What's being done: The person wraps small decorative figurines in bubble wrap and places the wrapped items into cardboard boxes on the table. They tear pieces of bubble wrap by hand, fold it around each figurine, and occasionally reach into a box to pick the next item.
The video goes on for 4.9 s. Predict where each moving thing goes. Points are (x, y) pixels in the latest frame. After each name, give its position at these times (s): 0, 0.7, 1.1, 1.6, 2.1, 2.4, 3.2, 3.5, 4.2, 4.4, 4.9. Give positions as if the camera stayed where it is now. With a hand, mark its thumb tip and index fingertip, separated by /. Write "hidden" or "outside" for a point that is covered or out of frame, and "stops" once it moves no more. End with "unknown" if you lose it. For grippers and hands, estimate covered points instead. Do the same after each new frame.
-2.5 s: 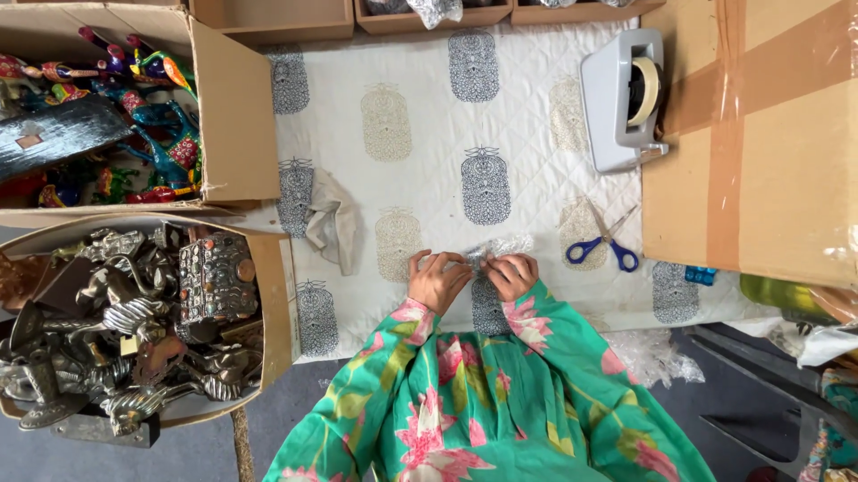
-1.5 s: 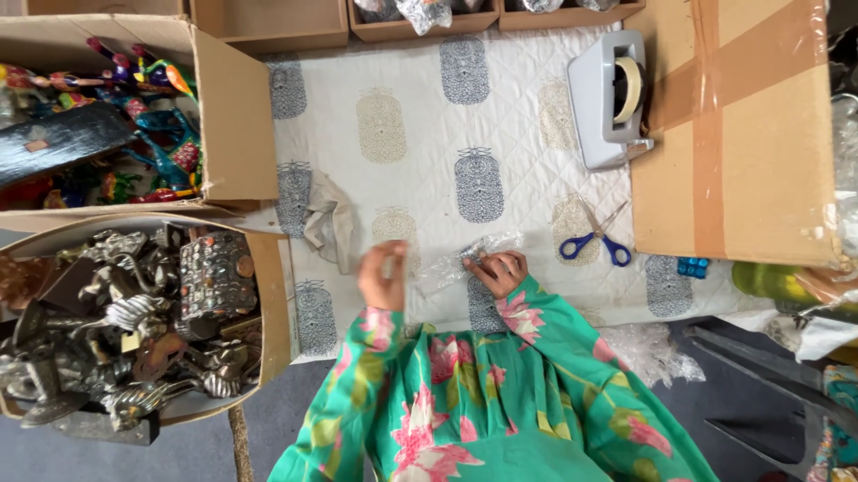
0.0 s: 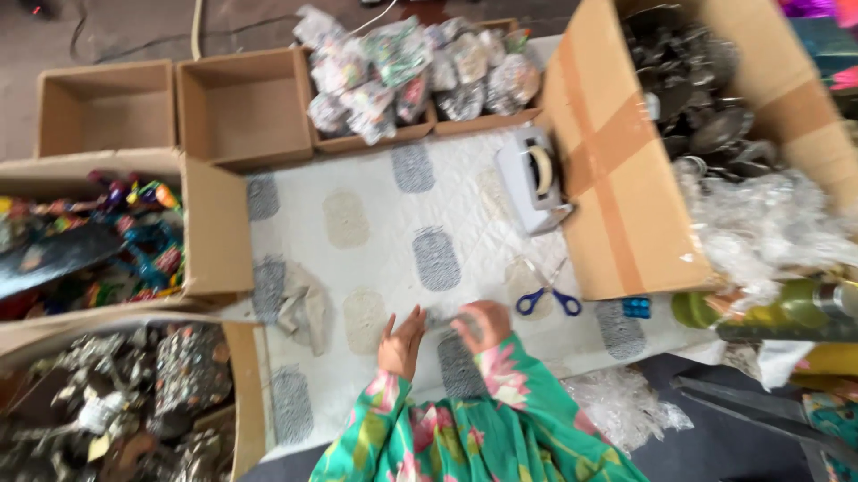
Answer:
small figurine in bubble wrap: (449, 319) (458, 305) (448, 307) (449, 318) (461, 288) (456, 290) (454, 295) (455, 294) (438, 295) (441, 296) (448, 299)
left hand: (423, 333)/(424, 311) (439, 333)/(441, 311) (440, 326)/(432, 307) (439, 349)/(423, 317) (449, 310)/(446, 298) (446, 297)/(445, 279) (435, 298)/(433, 286) (462, 299)/(423, 290) (448, 292)/(404, 293) (463, 301)/(407, 300) (430, 310)/(425, 284)
right hand: (455, 322)/(464, 308) (456, 309)/(454, 323) (449, 311)/(447, 313) (459, 306)/(461, 322) (476, 282)/(472, 297) (470, 287)/(466, 303) (441, 300)/(447, 293) (442, 306)/(449, 293) (441, 316)/(444, 300) (442, 318)/(445, 301) (444, 324)/(441, 315)

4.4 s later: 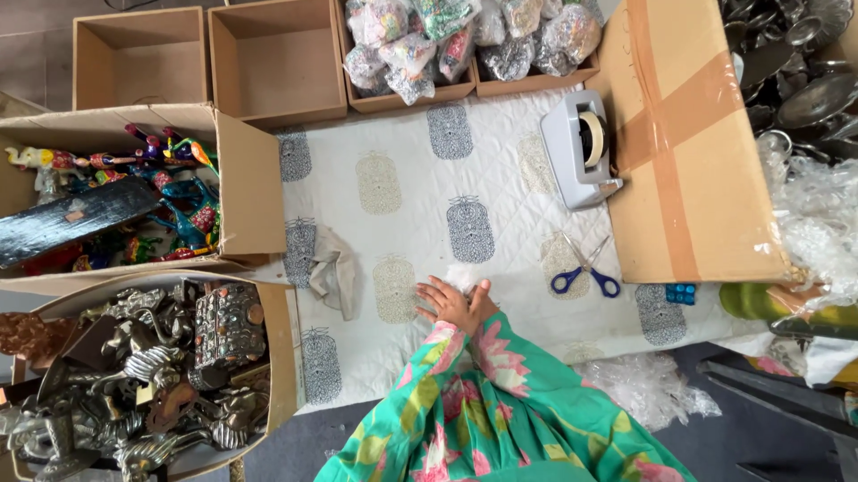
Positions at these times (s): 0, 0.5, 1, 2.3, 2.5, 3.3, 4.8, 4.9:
small figurine in bubble wrap: (463, 278) (471, 283) (474, 281) (463, 297) (463, 297) (485, 303) (462, 289) (463, 287)
left hand: (485, 285)/(427, 279) (451, 294)/(447, 266) (465, 291)/(467, 289) (455, 294)/(460, 281) (458, 296)/(463, 282) (488, 330)/(478, 288) (466, 296)/(455, 280) (466, 295)/(455, 279)
right hand: (463, 301)/(466, 283) (465, 308)/(462, 298) (474, 301)/(469, 294) (490, 288)/(476, 295) (479, 297)/(475, 300) (494, 288)/(490, 290) (477, 286)/(475, 280) (476, 283)/(473, 280)

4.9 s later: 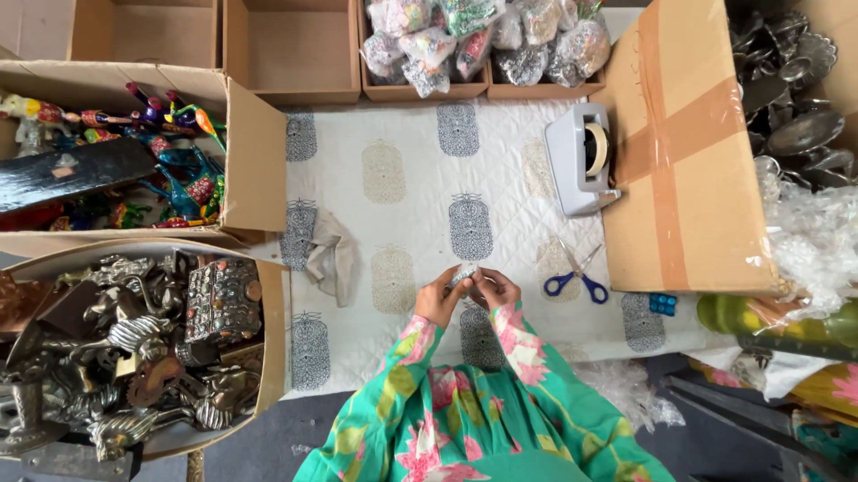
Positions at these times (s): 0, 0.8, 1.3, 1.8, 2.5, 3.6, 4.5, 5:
small figurine in bubble wrap: (465, 277) (471, 276) (458, 287) (459, 293) (454, 306) (443, 284) stops
left hand: (470, 285)/(459, 268) (472, 309)/(471, 263) (465, 290)/(463, 277) (460, 278)/(457, 275) (455, 295)/(453, 297) (442, 269)/(432, 272) (444, 264)/(445, 273) (442, 265)/(442, 274)
right hand: (478, 275)/(474, 272) (476, 284)/(482, 273) (467, 300)/(480, 256) (471, 288)/(471, 287) (463, 296)/(467, 300) (594, 203)/(598, 206) stops

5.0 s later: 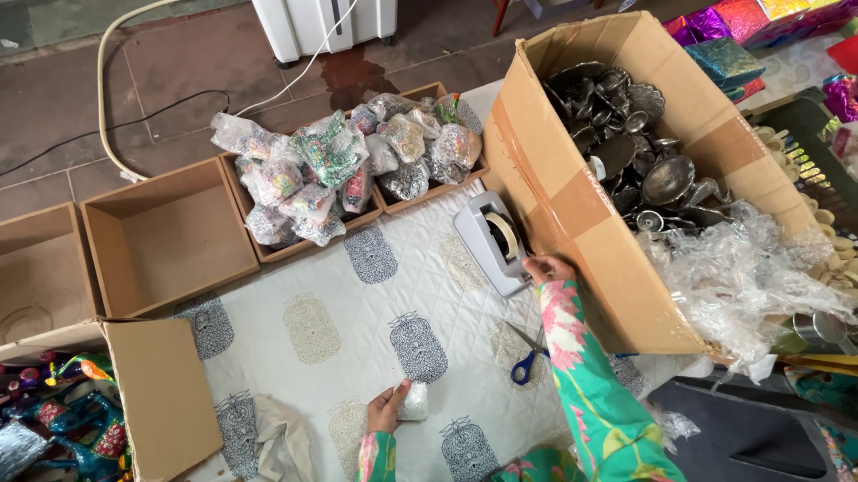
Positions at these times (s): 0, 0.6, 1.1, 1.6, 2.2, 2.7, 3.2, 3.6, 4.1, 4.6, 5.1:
small figurine in bubble wrap: (413, 400) (412, 398) (411, 396) (411, 395) (410, 395) (416, 397) (420, 394) (446, 429) outside outside outside
strip of clear tape: hidden hidden (532, 270) (533, 276) (532, 275) (534, 274) (533, 332) (499, 397) (470, 460) (472, 467) outside
left hand: (406, 382)/(411, 387) (406, 381)/(411, 385) (402, 378)/(410, 382) (404, 377)/(411, 382) (403, 377)/(409, 382) (407, 380)/(410, 384) (411, 374)/(415, 380) (440, 408)/(437, 413) (463, 464)/(460, 458) (467, 463)/(462, 460) outside/(472, 475)
right hand: (523, 262)/(526, 261) (525, 269)/(529, 257) (526, 277)/(545, 274) (530, 283)/(548, 281) (526, 282)/(546, 281) (529, 281)/(547, 280) (529, 312)/(546, 305) (502, 389)/(511, 378) (478, 465)/(486, 448) (477, 472)/(491, 443) outside/(498, 455)

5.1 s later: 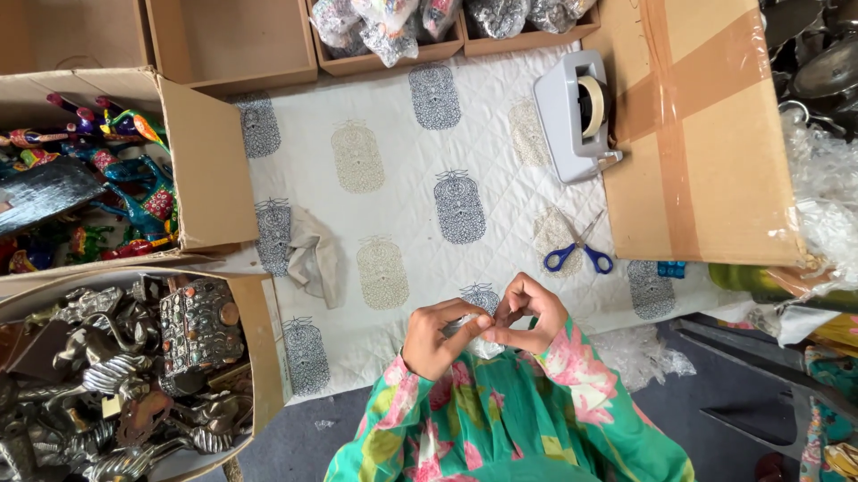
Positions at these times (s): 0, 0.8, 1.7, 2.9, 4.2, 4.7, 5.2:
small figurine in bubble wrap: (483, 339) (478, 321) (470, 307) (458, 288) (469, 83) outside (477, 10)
left hand: (481, 322)/(485, 318) (472, 301)/(485, 304) (457, 292)/(459, 285) (397, 263)/(415, 259) (452, 102)/(423, 87) (460, 43)/(454, 14) (422, 290)/(430, 268)
right hand: (487, 335)/(512, 311) (498, 301)/(477, 299) (457, 310)/(462, 294) (452, 299)/(463, 281) (475, 236)/(484, 214) stops

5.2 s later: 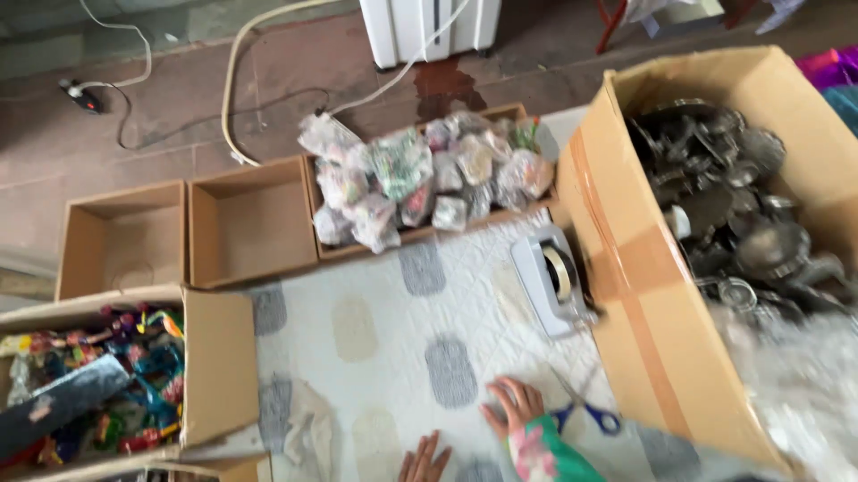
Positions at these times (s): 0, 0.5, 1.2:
beige cloth rag: (308, 428) (308, 428) (498, 460)
left hand: (436, 456)/(443, 430) (334, 456)/(338, 431) (426, 476)/(425, 464)
right hand: (483, 407)/(489, 385) (520, 463)/(519, 444) (512, 466)/(506, 442)

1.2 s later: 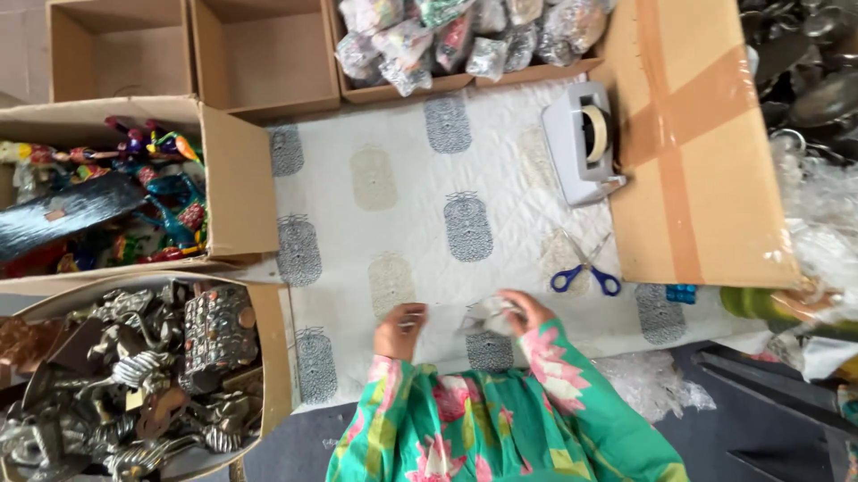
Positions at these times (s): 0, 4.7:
left hand: (423, 317)/(423, 308) (217, 240)/(208, 241)
right hand: (504, 313)/(501, 293) (521, 274)/(525, 265)

